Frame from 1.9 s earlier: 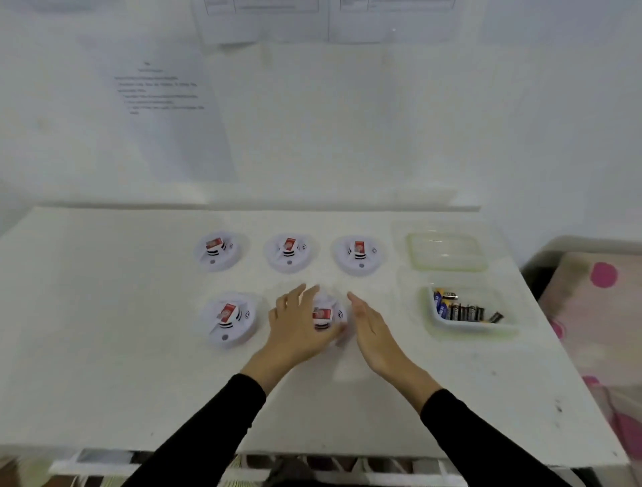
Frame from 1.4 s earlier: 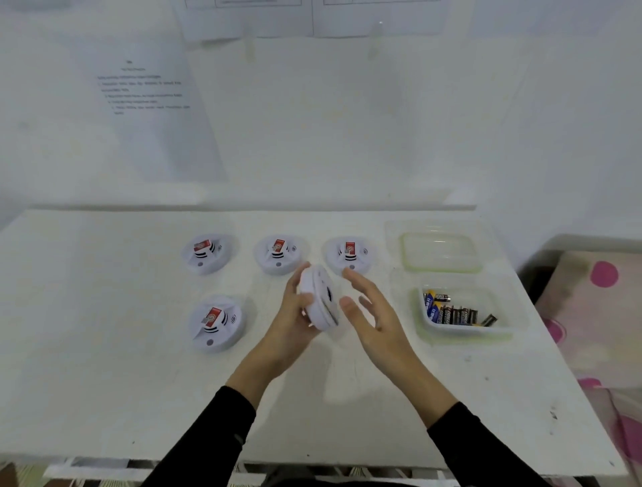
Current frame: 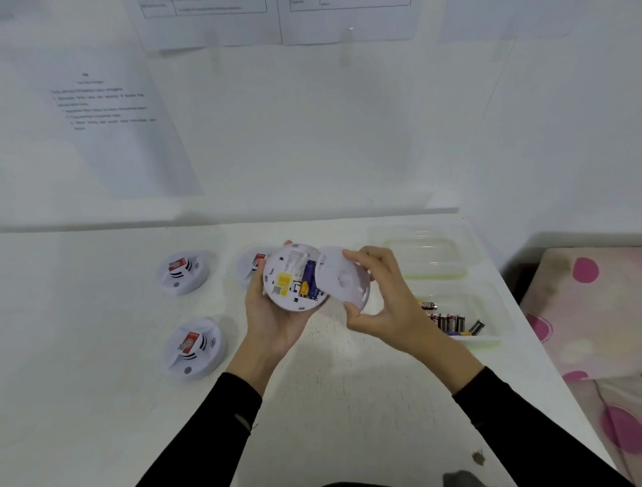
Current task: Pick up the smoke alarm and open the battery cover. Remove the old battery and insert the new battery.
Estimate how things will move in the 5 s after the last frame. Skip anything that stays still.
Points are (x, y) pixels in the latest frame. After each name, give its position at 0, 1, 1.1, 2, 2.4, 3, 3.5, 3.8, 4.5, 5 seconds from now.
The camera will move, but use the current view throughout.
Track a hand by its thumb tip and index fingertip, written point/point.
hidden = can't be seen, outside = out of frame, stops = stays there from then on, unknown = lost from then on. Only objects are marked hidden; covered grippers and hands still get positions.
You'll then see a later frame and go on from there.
white round smoke alarm: (296, 277) (319, 278) (323, 274) (338, 260) (331, 256) (341, 257) (342, 259) (346, 259) (340, 253) (324, 296)
white plastic cover plate: (343, 278) (360, 340) stops
blue and yellow battery: (315, 281) (341, 282) (347, 277) (394, 223) (422, 251) (430, 242) stops
blue and yellow battery: (307, 278) (329, 279) (335, 275) (349, 258) (344, 254) (354, 254) (362, 255) (367, 254) (359, 249) (409, 239)
left hand: (271, 259)/(297, 248) (292, 256)/(321, 244) (295, 252)/(324, 241) (308, 245)/(334, 233) (305, 244)/(329, 232) (315, 241)/(341, 232) (316, 241)/(346, 233) (321, 243)/(352, 236) (310, 229)/(353, 236) (315, 277)/(321, 278)
right hand: (344, 309)/(343, 255) (365, 269)/(348, 267) (365, 267)/(350, 266) (395, 221)/(399, 216) (419, 247)/(420, 249) (355, 273)/(351, 238) (352, 281)/(352, 242) (362, 275)/(355, 235) (358, 279)/(339, 268) (409, 226)/(408, 226)

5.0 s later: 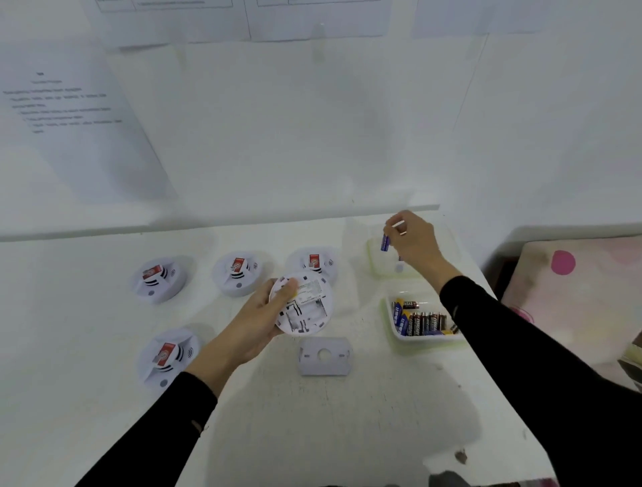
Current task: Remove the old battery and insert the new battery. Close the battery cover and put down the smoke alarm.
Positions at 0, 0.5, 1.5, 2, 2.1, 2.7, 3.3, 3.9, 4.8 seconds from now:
white round smoke alarm: (301, 303) (308, 344) stops
white round smoke alarm: (313, 265) (313, 265) (312, 261) (298, 250) (301, 248) (304, 251) (305, 248) (303, 255) (264, 252)
white plastic cover plate: hidden hidden hidden (303, 246) (304, 245) (305, 248) (307, 245) (307, 253) (334, 263)
blue and yellow battery: (386, 241) (391, 246) (400, 256) stops
left hand: (294, 282)/(301, 282) (309, 320)/(314, 325) (292, 257)/(283, 257) (282, 222)/(316, 227) (283, 225)/(317, 224) (285, 225)/(316, 224) (287, 224)/(316, 221) (290, 226)/(316, 230) (245, 233)/(274, 226)
right hand: (389, 226)/(388, 226) (388, 245)/(385, 254) (310, 285)/(312, 232) (303, 270)/(315, 214) (303, 272)/(309, 219) (315, 276)/(306, 226) (299, 268)/(306, 223) (317, 283)/(304, 229) (346, 282)/(333, 244)

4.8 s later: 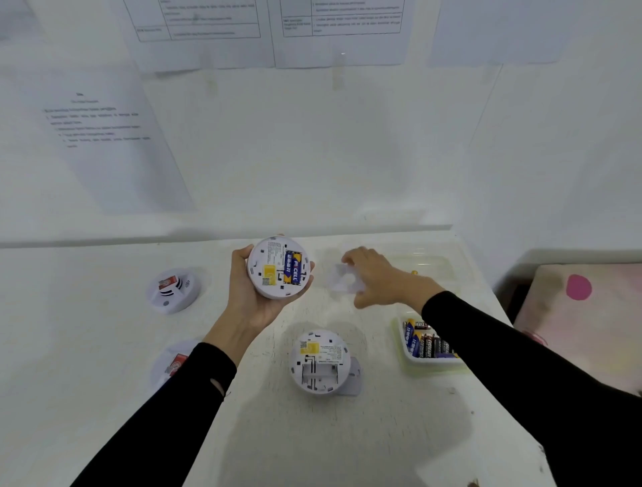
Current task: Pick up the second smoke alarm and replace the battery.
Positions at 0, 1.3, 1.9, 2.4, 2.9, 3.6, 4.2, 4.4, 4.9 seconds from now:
white round smoke alarm: (279, 267) (322, 259) (329, 261) (330, 255) (349, 254) (348, 259) (331, 260) (336, 270) (348, 271)
white plastic cover plate: (346, 280) (362, 286) stops
blue and yellow battery: (297, 269) (334, 268) (390, 236) (405, 276) hidden hidden (401, 274) stops
blue and yellow battery: (288, 267) (327, 265) (330, 266) (330, 262) (344, 265) (348, 271) (424, 261) (426, 274) (419, 275)
left hand: (261, 248)/(290, 242) (294, 240)/(323, 233) (301, 248)/(332, 241) (302, 246)/(331, 237) (314, 244)/(347, 244) (316, 242)/(350, 248) (318, 258)/(321, 260) (323, 263)/(319, 270) (340, 265)/(331, 271)
right hand: (358, 299)/(346, 261) (355, 249)/(341, 251) (394, 224)/(400, 223) (416, 270)/(423, 277) (348, 289)/(337, 239) (345, 290)/(328, 268) (422, 250)/(422, 256) (422, 269)/(426, 268) (418, 267)/(421, 274)

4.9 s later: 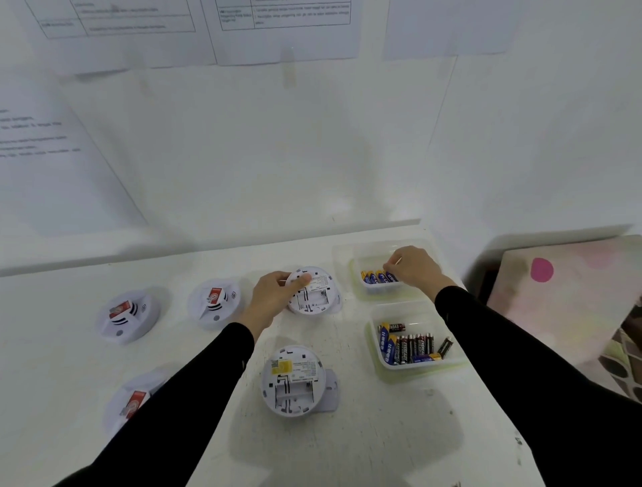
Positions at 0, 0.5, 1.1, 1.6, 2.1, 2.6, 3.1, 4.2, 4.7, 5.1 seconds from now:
white round smoke alarm: (215, 302) (215, 302) (246, 292) (254, 297) (202, 298) (173, 304) (229, 286) (289, 268) (305, 275) (305, 273)
white plastic cover plate: hidden hidden (248, 291) (253, 298) (251, 257) (239, 307) hidden (240, 308) stops
blue and yellow battery: hidden hidden hidden hidden (221, 297) (192, 302) (246, 288) (308, 267) (403, 272) (403, 274)
blue and yellow battery: hidden hidden hidden hidden (212, 296) (182, 302) (238, 287) (299, 268) (314, 275) (315, 274)
left hand: (310, 274)/(301, 279) (271, 272)/(262, 264) (222, 281)/(247, 265) (224, 271)/(258, 266) (167, 282)/(213, 273) (131, 295)/(180, 279) (194, 267)/(227, 254) (257, 249)/(288, 237) (278, 255)/(313, 249) (278, 253)/(316, 251)
right hand: (389, 267)/(393, 274) (366, 253)/(365, 257) (250, 303)/(252, 274) (260, 323)/(251, 268) (260, 282)/(255, 238) (251, 316)/(244, 294) (258, 274)/(250, 273) (311, 251)/(317, 249) (404, 269)/(401, 268) (320, 286)/(313, 250)

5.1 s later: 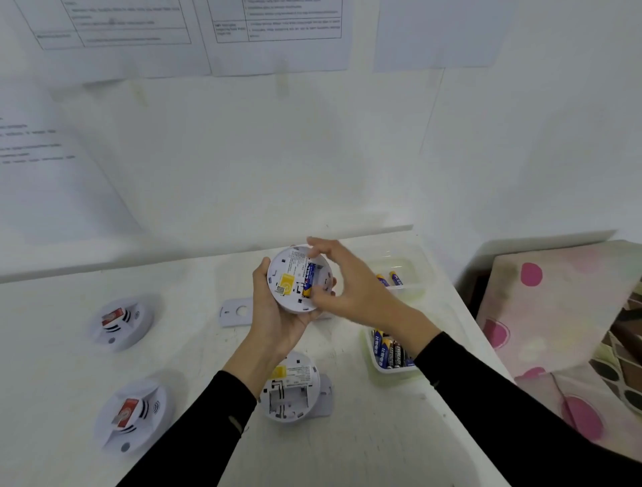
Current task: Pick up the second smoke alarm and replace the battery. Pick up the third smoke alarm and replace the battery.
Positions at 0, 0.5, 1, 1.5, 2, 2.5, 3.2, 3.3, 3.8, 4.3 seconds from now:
white round smoke alarm: (299, 278) (297, 283) (300, 281) (299, 280) (251, 284) (211, 307) (202, 308) stops
white round smoke alarm: (119, 323) (119, 323) (119, 323) (119, 323) (119, 323) (119, 323) (119, 323) (119, 323) (114, 318) (159, 319)
white plastic cover plate: hidden hidden hidden hidden hidden hidden hidden hidden (113, 317) (156, 318)
blue and yellow battery: (309, 279) (311, 283) (314, 283) (362, 256) hidden hidden hidden hidden hidden hidden
left hand: (273, 259)/(310, 257) (277, 260)/(315, 262) (279, 259)/(316, 261) (278, 264)/(309, 262) (246, 280)/(257, 270) (203, 297)/(201, 299) (185, 292)/(181, 287) (165, 300)/(155, 281) (78, 307)/(109, 298) (101, 287)/(168, 290)
right hand: (314, 291)/(307, 255) (311, 301)/(304, 262) (311, 304)/(306, 262) (365, 244)/(360, 241) (360, 263)/(357, 264) (250, 328)/(250, 316) (241, 312)/(233, 304) (227, 306)/(218, 299) (100, 329)/(117, 299) (112, 364)/(150, 291)

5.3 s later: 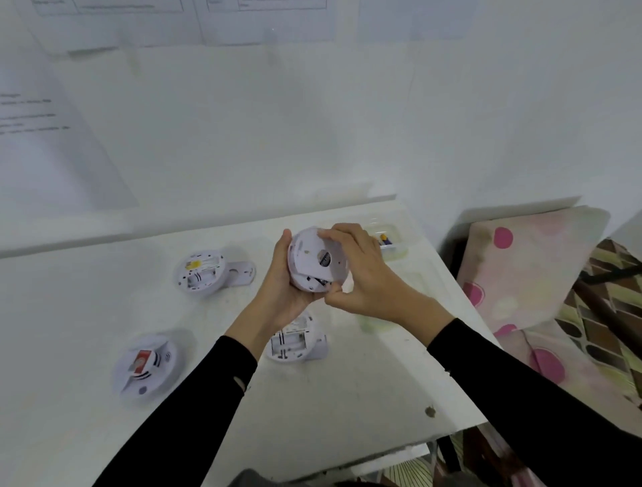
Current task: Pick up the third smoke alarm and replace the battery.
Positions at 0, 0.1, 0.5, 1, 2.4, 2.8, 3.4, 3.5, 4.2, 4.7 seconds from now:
white round smoke alarm: (317, 260) (309, 259) (314, 259) (330, 254) (317, 231) (322, 231) (336, 240) (331, 233) (320, 228) (304, 234)
white plastic cover plate: (323, 258) (332, 276) (363, 365) stops
black battery: hidden hidden (333, 268) (355, 259) (372, 238) hidden hidden hidden hidden hidden
black battery: hidden hidden (325, 265) (342, 257) (328, 230) (333, 232) (350, 240) (347, 232) (339, 223) (368, 237)
left hand: (290, 233)/(325, 242) (285, 236)/(323, 246) (294, 241)/(325, 247) (311, 232)/(339, 230) (298, 209)/(325, 208) (303, 210)/(330, 210) (316, 215)/(349, 211) (315, 211)/(345, 207) (301, 208)/(335, 207) (286, 216)/(314, 213)
right hand: (335, 285)/(320, 235) (349, 304)/(333, 256) (386, 386)/(375, 365) (352, 266)/(358, 244) (372, 234)/(368, 233) (346, 237)/(340, 207) (349, 235)/(353, 210) (342, 247)/(344, 214) (340, 244)/(323, 233) (367, 225)/(369, 225)

